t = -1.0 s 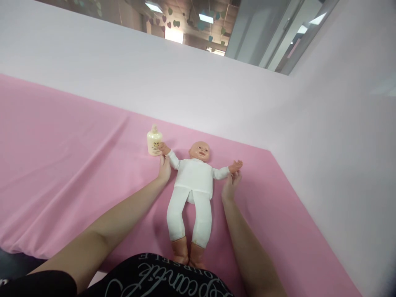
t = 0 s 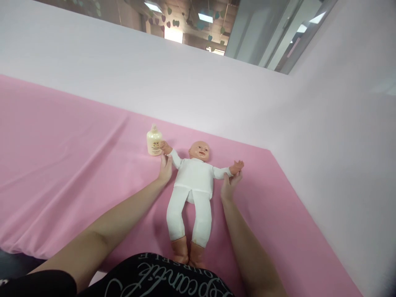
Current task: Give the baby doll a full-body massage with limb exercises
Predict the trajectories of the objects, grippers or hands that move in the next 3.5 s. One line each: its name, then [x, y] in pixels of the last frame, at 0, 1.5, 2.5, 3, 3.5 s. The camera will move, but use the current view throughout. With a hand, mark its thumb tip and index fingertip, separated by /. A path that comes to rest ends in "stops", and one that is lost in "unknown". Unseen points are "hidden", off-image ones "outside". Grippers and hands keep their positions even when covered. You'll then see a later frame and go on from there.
right hand: [226, 173]/[239, 165] [231, 173]/[241, 168] [218, 171]/[226, 161] [215, 167]/[221, 156] [215, 168]/[223, 157]

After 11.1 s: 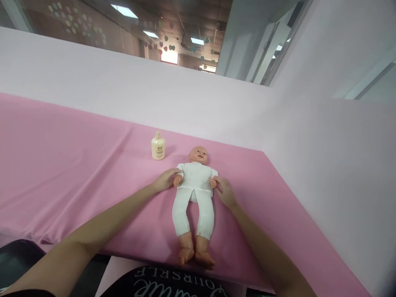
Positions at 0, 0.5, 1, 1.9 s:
left hand: [177, 181]/[181, 173] [183, 160]/[183, 159] stops
right hand: [215, 185]/[212, 178] [215, 165]/[215, 159] unknown

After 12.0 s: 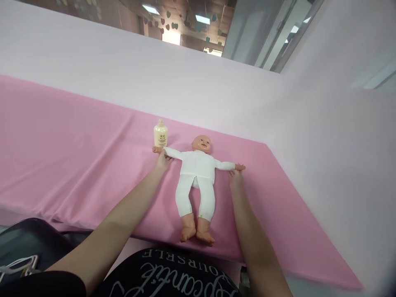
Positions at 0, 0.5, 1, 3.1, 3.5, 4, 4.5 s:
left hand: [165, 148]/[167, 147] [160, 148]/[167, 146] [162, 146]/[168, 146] [187, 155]/[186, 148] [192, 162]/[195, 157] [179, 150]/[176, 145] [181, 151]/[178, 145]

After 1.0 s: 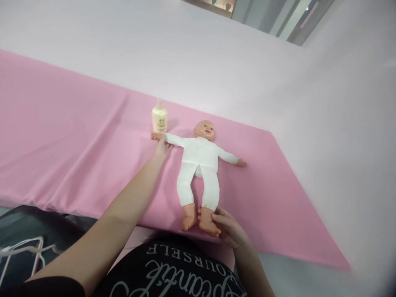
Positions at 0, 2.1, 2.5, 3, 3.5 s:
left hand: [162, 132]/[168, 132] [190, 142]/[188, 134] [194, 150]/[198, 144] [180, 137]/[177, 131] [182, 138]/[179, 131]
right hand: [211, 214]/[205, 207] [228, 176]/[213, 179] [216, 160]/[206, 163] [223, 202]/[202, 206] [228, 199]/[210, 202]

